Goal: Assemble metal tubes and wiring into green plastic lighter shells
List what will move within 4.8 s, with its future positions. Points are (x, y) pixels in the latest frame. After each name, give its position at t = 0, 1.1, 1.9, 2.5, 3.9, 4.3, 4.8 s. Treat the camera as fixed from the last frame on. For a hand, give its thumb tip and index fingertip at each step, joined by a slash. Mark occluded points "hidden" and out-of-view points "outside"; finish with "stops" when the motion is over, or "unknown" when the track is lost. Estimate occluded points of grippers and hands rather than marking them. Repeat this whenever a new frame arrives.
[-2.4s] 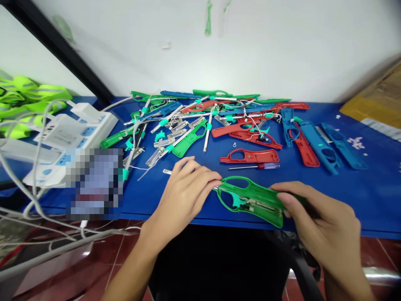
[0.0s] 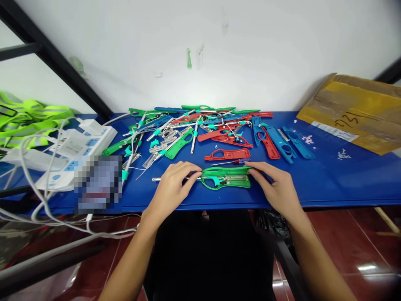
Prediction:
green lighter cover half: (228, 171) (227, 172) (226, 172) (226, 173) (225, 176) stops
left hand: (200, 173)/(202, 173) (201, 173)/(203, 173) (200, 173)/(203, 173) (200, 174)/(202, 174) (206, 181)/(210, 174) stops
right hand: (251, 170)/(243, 165) (243, 181)/(243, 165) (243, 181)/(243, 166) (243, 181)/(242, 167) (244, 185)/(239, 178) (225, 191)/(215, 177) (235, 184)/(226, 172)

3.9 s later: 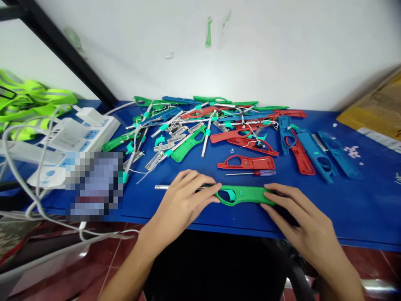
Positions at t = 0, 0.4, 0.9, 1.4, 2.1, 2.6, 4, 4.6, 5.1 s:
left hand: (219, 198)/(224, 188) (218, 198)/(222, 186) (220, 200)/(223, 184) (219, 199)/(223, 184) (219, 201)/(222, 186) (220, 201)/(223, 185) (227, 203)/(227, 188) stops
right hand: (267, 206)/(261, 197) (242, 212)/(231, 194) (255, 205)/(245, 187) (262, 202)/(253, 194) (264, 202)/(256, 192) (263, 203)/(252, 191) (263, 207)/(253, 195) stops

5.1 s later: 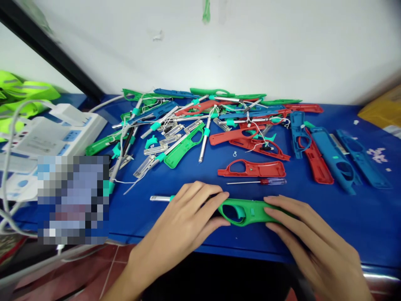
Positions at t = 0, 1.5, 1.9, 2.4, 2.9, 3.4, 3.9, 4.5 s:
green lighter cover half: (252, 211) (258, 193) (257, 197) (258, 199) (254, 211) (251, 210) stops
left hand: (226, 222)/(229, 198) (226, 204)/(233, 203) (244, 215)/(236, 202) (247, 228)/(241, 209) (220, 215)/(221, 193) (221, 212)/(224, 199) (224, 214)/(224, 192) (224, 214)/(223, 193)
right hand: (273, 224)/(261, 210) (291, 210)/(274, 197) (288, 211)/(272, 195) (287, 217)/(274, 196) (279, 227)/(263, 209) (274, 230)/(260, 203) (274, 225)/(258, 201) (269, 223)/(255, 203)

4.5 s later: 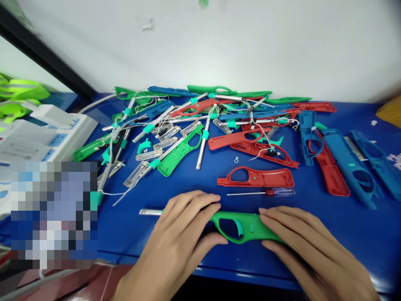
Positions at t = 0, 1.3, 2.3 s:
green lighter shell with metal tube and wiring: (251, 230) (251, 238) (247, 241)
left hand: (224, 233)/(222, 206) (225, 240)/(232, 223) (220, 242)/(228, 229)
right hand: (275, 242)/(259, 219) (276, 256)/(265, 232) (282, 257)/(265, 236)

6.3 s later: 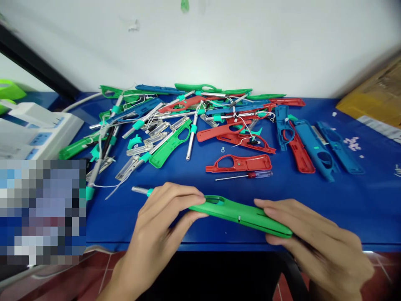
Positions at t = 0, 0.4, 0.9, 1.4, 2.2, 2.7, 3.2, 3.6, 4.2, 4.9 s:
green lighter shell with metal tube and wiring: (236, 215) (236, 210) (233, 211) (234, 221) (232, 216) (230, 215) (229, 217) (228, 222) (227, 222) (230, 223)
green lighter cover half: (237, 209) (237, 205) (234, 205) (234, 216) (233, 214) (230, 213) (229, 215) (228, 216) (227, 215) (231, 219)
left hand: (200, 208)/(205, 204) (202, 208)/(208, 202) (212, 214)/(211, 195) (219, 237)/(226, 214) (217, 231)/(216, 223) (216, 229)/(207, 227) (217, 231)/(209, 225) (218, 229)/(217, 216) (213, 220)/(218, 209) (211, 218)/(216, 215)
right hand: (269, 226)/(262, 210) (268, 217)/(262, 195) (256, 216)/(253, 197) (252, 225)/(249, 211) (249, 225)/(247, 205) (249, 230)/(249, 206) (249, 233)/(249, 209) (255, 228)/(248, 211) (256, 225)/(246, 206) (249, 235)/(243, 211)

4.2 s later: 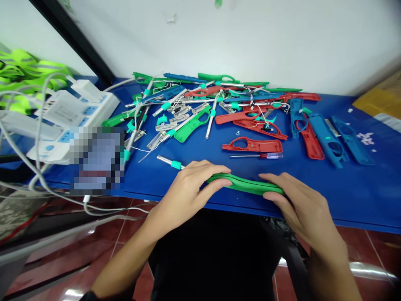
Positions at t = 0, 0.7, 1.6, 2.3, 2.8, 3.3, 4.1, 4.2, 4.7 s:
green lighter shell with metal tube and wiring: (241, 186) (243, 187) (249, 187) (247, 174) (251, 181) (250, 188) (250, 191) (250, 191) (242, 197)
green lighter cover half: (241, 181) (244, 184) (250, 184) (248, 171) (252, 179) (251, 186) (250, 188) (251, 189) (244, 191)
left hand: (231, 180)/(233, 175) (228, 182)/(232, 179) (225, 181)/(234, 179) (222, 177)/(227, 176) (224, 180)/(232, 180) (224, 181)/(233, 180) (225, 192)/(236, 181) (223, 192)/(240, 182) (227, 204)/(232, 177)
right hand: (265, 192)/(258, 177) (259, 198)/(255, 180) (270, 220)/(262, 185) (267, 184)/(267, 166) (271, 190)/(271, 181) (270, 197)/(266, 184) (267, 204)/(259, 185) (268, 205)/(260, 187) (255, 203)/(245, 186)

